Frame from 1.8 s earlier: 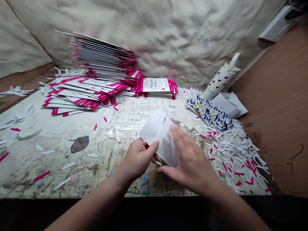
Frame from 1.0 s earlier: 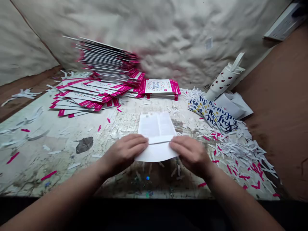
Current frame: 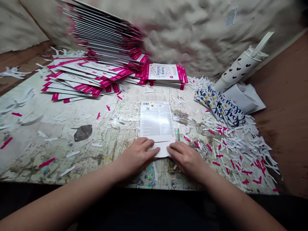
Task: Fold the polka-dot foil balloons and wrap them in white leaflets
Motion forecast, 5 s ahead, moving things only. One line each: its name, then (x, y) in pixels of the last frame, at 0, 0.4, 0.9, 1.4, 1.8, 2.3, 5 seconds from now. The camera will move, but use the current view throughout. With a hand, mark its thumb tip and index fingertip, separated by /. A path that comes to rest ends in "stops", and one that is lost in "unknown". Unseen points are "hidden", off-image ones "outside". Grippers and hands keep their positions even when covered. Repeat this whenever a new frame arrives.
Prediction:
white and pink leaflet sleeve: (157, 127) (153, 121) (147, 122) (147, 98) (146, 110) (163, 122) hidden
left hand: (155, 157)/(159, 151) (151, 139)/(148, 137) (149, 143)/(151, 151) (134, 136)/(134, 132) (133, 124)/(135, 123) (151, 135)/(151, 141) unknown
right hand: (172, 156)/(167, 151) (171, 136)/(171, 133) (156, 146)/(152, 141) (134, 117)/(137, 99) (138, 130)/(137, 123) (158, 148)/(156, 134) unknown

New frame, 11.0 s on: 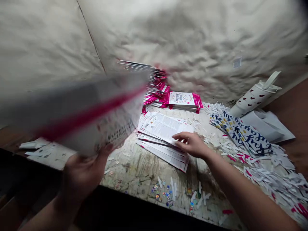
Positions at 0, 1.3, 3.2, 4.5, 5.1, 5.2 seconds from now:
stack of white and pink leaflet sleeves: (165, 137) (170, 124) (173, 125) (173, 130) stops
white and pink leaflet sleeve: (91, 116) (161, 139) hidden (175, 158) (179, 174) (175, 172)
folded polka-dot foil balloon: hidden hidden hidden (239, 128) (220, 171) (224, 170)
left hand: (108, 145)/(108, 132) (146, 151)/(151, 148) (164, 128)/(157, 122) (205, 180)/(197, 161) (180, 191)/(188, 173) (179, 186)/(182, 170)
right hand: (177, 141)/(174, 136) (161, 168)/(154, 168) (190, 136)/(189, 129) (239, 147)/(235, 138) (226, 172)/(223, 171) (232, 171)/(228, 167)

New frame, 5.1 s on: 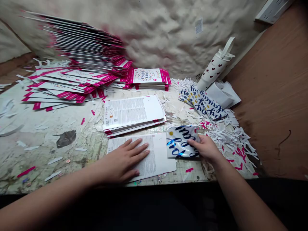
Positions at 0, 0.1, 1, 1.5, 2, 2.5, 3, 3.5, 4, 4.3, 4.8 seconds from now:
white and pink leaflet sleeve: (142, 156) (140, 155) (135, 162) (136, 151) (168, 125) (167, 153) (170, 158) (165, 151) (178, 145) (176, 146) (181, 141)
folded polka-dot foil balloon: (183, 142) (186, 141) (171, 142) hidden hidden hidden hidden hidden hidden hidden hidden
left hand: (142, 171)/(152, 152) (143, 167)/(148, 151) (158, 154)/(158, 151) (158, 148)/(158, 145) (157, 142)/(150, 111) (155, 140)/(149, 151) (160, 148)/(156, 162) (156, 145)/(154, 158) (152, 153)/(164, 148) (162, 166)/(167, 163) (166, 151)/(168, 147)
right hand: (186, 142)/(186, 141) (191, 140)/(190, 137) (173, 136)/(177, 135) (167, 144)/(164, 147) (174, 138)/(174, 128) (178, 121)/(175, 122) (167, 143)/(161, 142) (211, 137)/(208, 132) (197, 160)/(188, 148) (185, 177)/(178, 166) (184, 166)/(181, 158)

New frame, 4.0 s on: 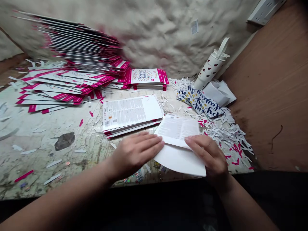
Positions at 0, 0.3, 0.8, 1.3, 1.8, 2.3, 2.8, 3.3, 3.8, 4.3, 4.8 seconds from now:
white and pink leaflet sleeve: (178, 142) (176, 144) (180, 139) (175, 132) (177, 130) (209, 107) (144, 72) (140, 77) stops
folded polka-dot foil balloon: hidden hidden hidden hidden hidden hidden hidden (203, 103) (188, 145) (182, 136) (180, 147)
white and pink leaflet sleeve: hidden hidden hidden hidden hidden hidden hidden hidden hidden (142, 151) (139, 160)
left hand: (153, 152)/(165, 146) (163, 165)/(167, 161) (166, 150)/(167, 146) (169, 144)/(169, 145) (166, 139)/(164, 147) (172, 122)/(178, 110) (143, 79)/(147, 75) (176, 110)/(174, 117) (171, 132)/(176, 131) (156, 166)/(151, 158) (162, 155)/(165, 152)
right hand: (196, 157)/(187, 145) (185, 175)/(178, 164) (184, 164)/(181, 156) (179, 158)/(172, 147) (171, 145)/(171, 144) (214, 114)/(218, 104) (208, 121)/(206, 119) (210, 108)/(210, 111) (198, 135)/(190, 127) (188, 133)/(186, 131) (186, 143)/(184, 139)

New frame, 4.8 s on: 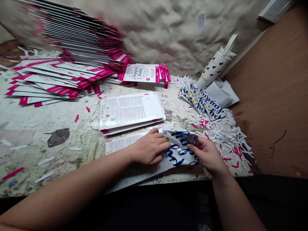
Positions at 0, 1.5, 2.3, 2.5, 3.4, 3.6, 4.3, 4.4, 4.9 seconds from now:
white and pink leaflet sleeve: (137, 160) (173, 154) (175, 161) (176, 160) (175, 157) (178, 163) (175, 153) (175, 135) (176, 140)
left hand: (161, 156)/(165, 153) (168, 146)/(168, 141) (168, 148)/(163, 158) (167, 149)/(164, 159) (168, 149)/(167, 155) (172, 148)/(170, 160) (168, 147)/(168, 158) (172, 147)/(173, 149) (160, 164)/(166, 162)
right hand: (186, 145)/(185, 140) (190, 129)/(188, 122) (170, 145)/(166, 149) (184, 136)/(181, 138) (204, 128)/(201, 128) (177, 146)/(172, 147) (190, 143)/(190, 128) (177, 155)/(176, 134) (188, 171)/(177, 162)

